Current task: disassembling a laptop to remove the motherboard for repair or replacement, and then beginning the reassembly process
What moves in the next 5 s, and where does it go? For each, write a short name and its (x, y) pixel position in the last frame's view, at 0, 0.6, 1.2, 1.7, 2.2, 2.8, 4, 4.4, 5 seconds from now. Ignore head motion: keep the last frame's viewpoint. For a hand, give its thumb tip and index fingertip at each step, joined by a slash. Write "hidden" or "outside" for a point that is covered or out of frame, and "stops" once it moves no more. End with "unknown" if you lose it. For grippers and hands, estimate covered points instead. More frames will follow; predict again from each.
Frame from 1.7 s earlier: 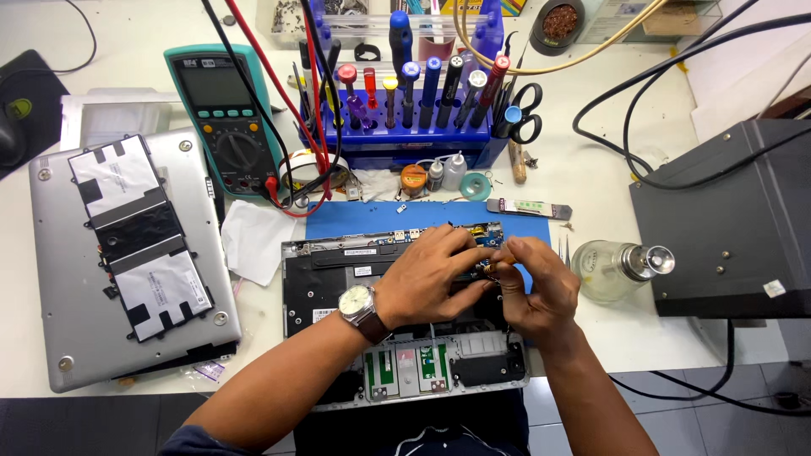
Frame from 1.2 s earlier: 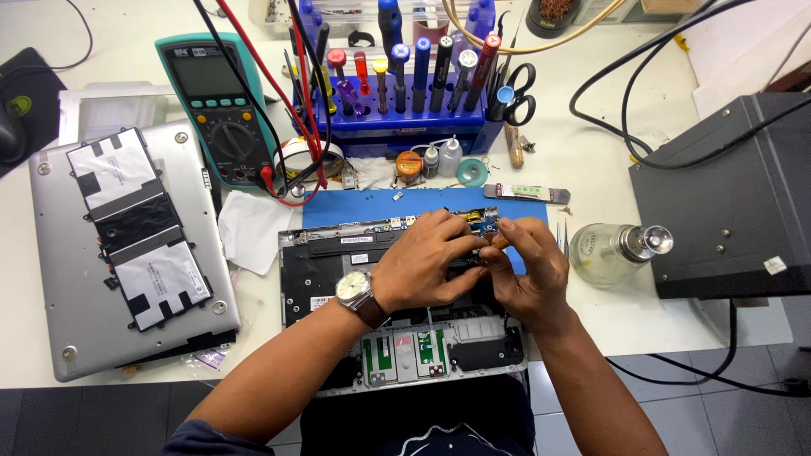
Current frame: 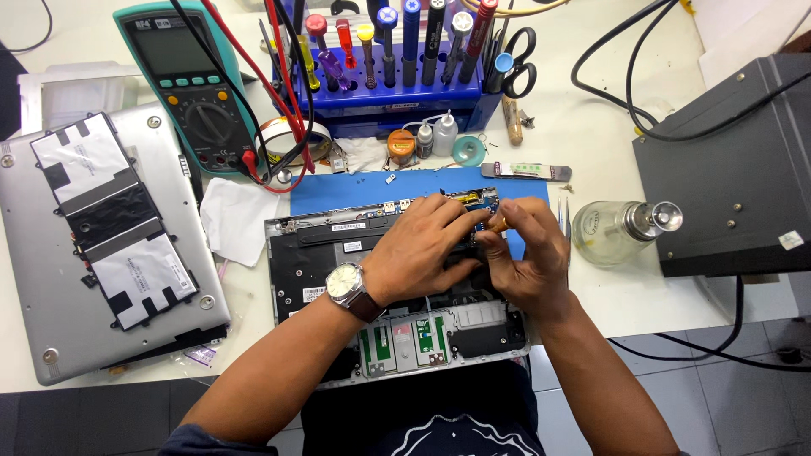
gold precision screwdriver: (498, 222) (492, 220) (492, 222) (495, 220) (495, 220) (503, 216) (476, 154) (461, 159) (468, 153)
left hand: (476, 264)/(486, 217) (475, 264)/(484, 219) (476, 265)/(479, 228) (473, 263)/(478, 228) (474, 261)/(481, 225) (472, 259)/(483, 230) (368, 183)/(364, 182) (359, 189)/(362, 180) (344, 192)/(347, 172)
right hand: (488, 229)/(507, 198) (489, 226)/(506, 194) (486, 228)/(507, 197) (481, 229)/(511, 187) (486, 226)/(507, 194) (496, 224)/(520, 184) (469, 155)/(526, 108) (454, 161)/(491, 140) (467, 149)/(507, 119)

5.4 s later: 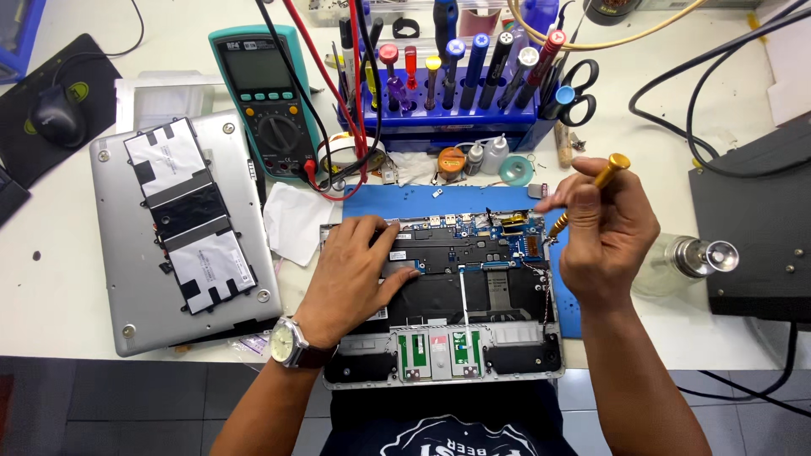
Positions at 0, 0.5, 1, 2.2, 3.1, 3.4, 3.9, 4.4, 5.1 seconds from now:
gold precision screwdriver: (585, 196) (559, 236) (543, 248) (550, 242) (599, 230) (595, 218) (602, 190) (586, 183) (636, 206)
blue and black motherboard: (444, 247) (444, 247) (451, 257) (456, 254) (468, 255) (466, 254) (478, 235) (461, 224) (454, 242)
left hand: (413, 270)/(398, 228) (413, 262)/(403, 230) (412, 257)/(401, 229) (409, 251)/(403, 234) (421, 263)/(410, 222) (442, 283)/(419, 214) (461, 256)/(465, 177) (443, 231)/(462, 167) (405, 234)/(408, 210)
right hand: (584, 185)/(575, 163) (534, 239)/(535, 222) (521, 272)/(537, 221) (542, 247)/(533, 228) (560, 231)/(569, 209) (564, 222)/(569, 216) (563, 189)/(560, 192) (549, 196)/(558, 193) (583, 207)/(591, 210)

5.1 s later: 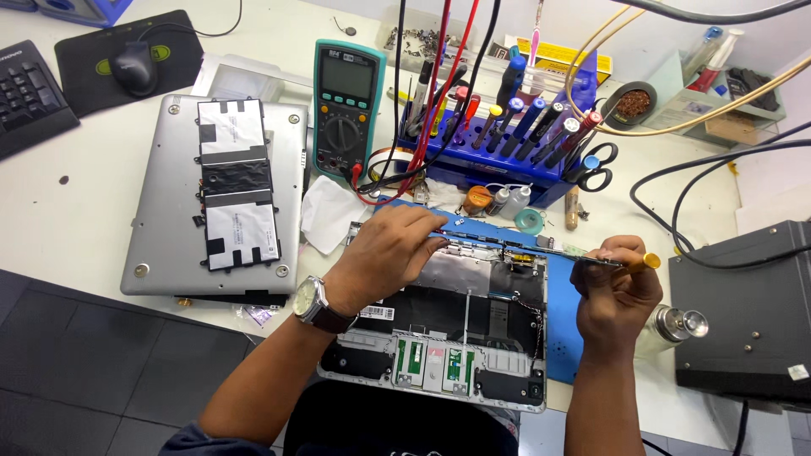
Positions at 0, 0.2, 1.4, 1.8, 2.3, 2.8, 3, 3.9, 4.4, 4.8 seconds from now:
gold precision screwdriver: (641, 263) (648, 262) (624, 255) (610, 250) (605, 274) (639, 278) (630, 284) (583, 280) (602, 287) (675, 279)
blue and black motherboard: (501, 244) (503, 246) (500, 224) (497, 237) (497, 239) (518, 215) (500, 250) (456, 293) (470, 273) (530, 253)
left hand: (443, 240)/(448, 221) (445, 241)/(448, 235) (436, 239)/(438, 239) (431, 229)/(433, 228) (426, 226)/(429, 214) (438, 295)/(441, 266) (406, 305)/(393, 262) (411, 310)/(372, 266) (394, 258)/(353, 216) (355, 244)/(341, 226)
right hand: (596, 256)/(602, 260) (601, 250)/(608, 255) (590, 258)/(586, 246) (570, 257)/(579, 246) (565, 258)/(573, 260) (596, 256)/(597, 267) (589, 266)/(589, 273) (553, 277)/(545, 284) (578, 279)/(561, 284) (646, 272)/(628, 278)

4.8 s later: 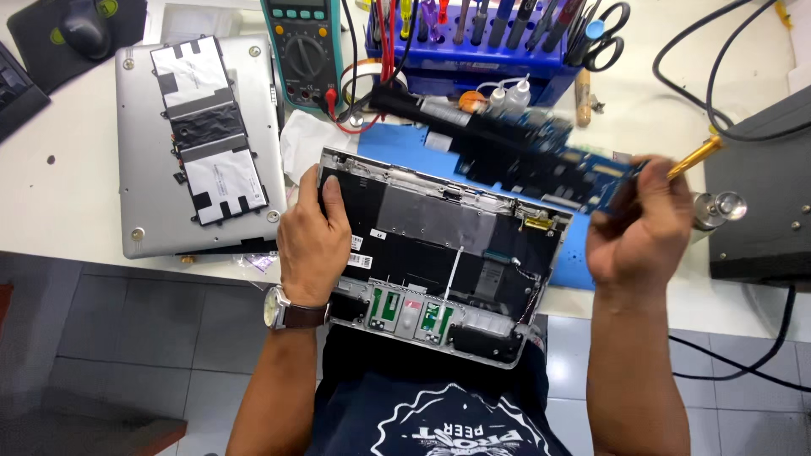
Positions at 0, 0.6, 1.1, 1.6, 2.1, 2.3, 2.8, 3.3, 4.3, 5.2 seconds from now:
gold precision screwdriver: (692, 158) (603, 168) (599, 148) (558, 160) (508, 170) (500, 161) stops
blue and black motherboard: (507, 152) (478, 186) (480, 169) (472, 171) (468, 157) stops
open laptop chassis: (433, 257) (385, 275) (422, 270) (420, 266) (434, 266) (450, 263) (441, 252) (441, 263) (444, 237) (439, 234)
left hand: (332, 180)/(319, 165) (260, 203)/(268, 208) (310, 188)/(311, 190) (311, 189)/(313, 191) (319, 184)/(312, 146) (332, 178)/(313, 131) (335, 185)/(321, 146) (446, 177)/(428, 155) (461, 155)/(416, 170) (462, 157)/(414, 170)
right hand: (658, 158)/(638, 170) (574, 158)/(566, 172) (573, 148)/(565, 160) (553, 165)/(557, 154) (515, 190)/(520, 176) (605, 157)/(579, 157) (566, 186)/(552, 176) (563, 184)/(548, 174) (537, 214)/(540, 197) (511, 195)/(517, 181)

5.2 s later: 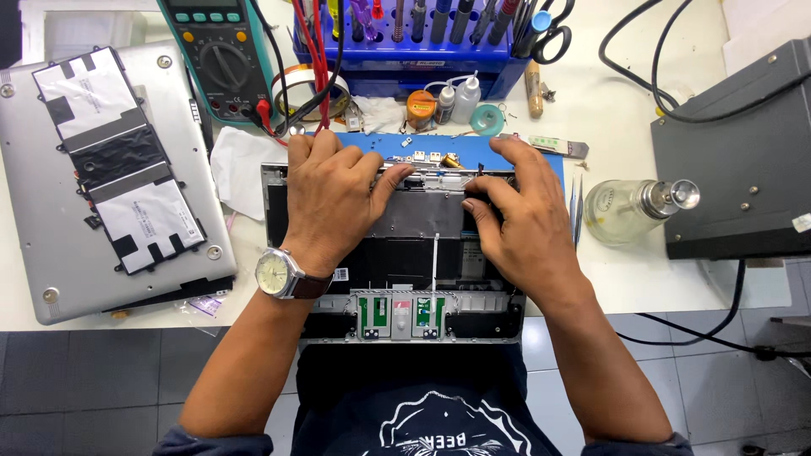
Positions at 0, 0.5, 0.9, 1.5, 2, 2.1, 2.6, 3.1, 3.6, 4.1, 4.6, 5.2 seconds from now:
gold precision screwdriver: (451, 161) (451, 161) (451, 161) (451, 161) (451, 161) (451, 161) (451, 161) (451, 161) (451, 161) (474, 180) (531, 147) (520, 191)
open laptop chassis: (399, 251) (397, 251) (397, 254) (399, 253) (399, 253) (401, 252) (402, 255) (396, 259) (379, 314) (388, 327) (401, 324) (380, 247)
left hand: (414, 166)/(365, 183) (415, 168)/(369, 180) (413, 169)/(375, 177) (413, 168)/(375, 177) (413, 170)/(372, 180) (414, 169)/(374, 177) (412, 171)/(374, 175) (402, 168)/(362, 182) (375, 223)/(344, 245) (391, 236)/(361, 256) (410, 236)/(377, 254) (343, 151)/(306, 197)
right hand: (469, 200)/(474, 185) (464, 199)/(474, 191) (461, 211)/(472, 209) (466, 209)/(471, 206) (448, 233)/(444, 214) (446, 252)/(441, 219) (445, 250)/(445, 212) (536, 194)/(542, 171) (516, 189)/(513, 183) (493, 203)/(489, 183) (545, 174)/(546, 166) (515, 224)/(523, 211)

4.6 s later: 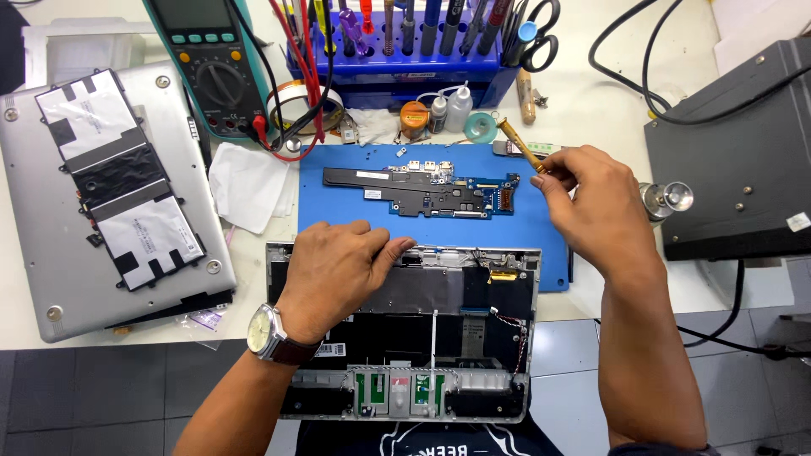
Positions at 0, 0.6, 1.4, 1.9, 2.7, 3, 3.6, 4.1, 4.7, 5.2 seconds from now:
gold precision screwdriver: (525, 151) (515, 194) (526, 194) (533, 194) stops
open laptop chassis: (400, 329) (378, 253) (442, 247) (413, 242) (409, 252) stops
dark blue tweezers: (546, 200) (546, 200) (647, 235) (645, 275) (499, 356) (478, 383) (508, 376) (494, 384) (497, 382) (485, 374)
left hand: (408, 241)/(376, 261) (340, 160)/(304, 206) (441, 151)/(400, 184) (405, 155)/(366, 179) (434, 288)/(434, 248) (424, 293)/(433, 256) (478, 327)/(479, 312) (496, 401)/(491, 327) (426, 299)/(439, 263) (426, 298)/(439, 263)
right hand: (541, 177)/(541, 169) (513, 227)/(520, 214) (567, 260)/(567, 239) (548, 285)/(558, 262) (478, 306)/(472, 302) (479, 336)/(475, 331) (491, 329)/(502, 282) (503, 290)/(514, 279) (484, 331)/(477, 316) (478, 334)/(469, 316)

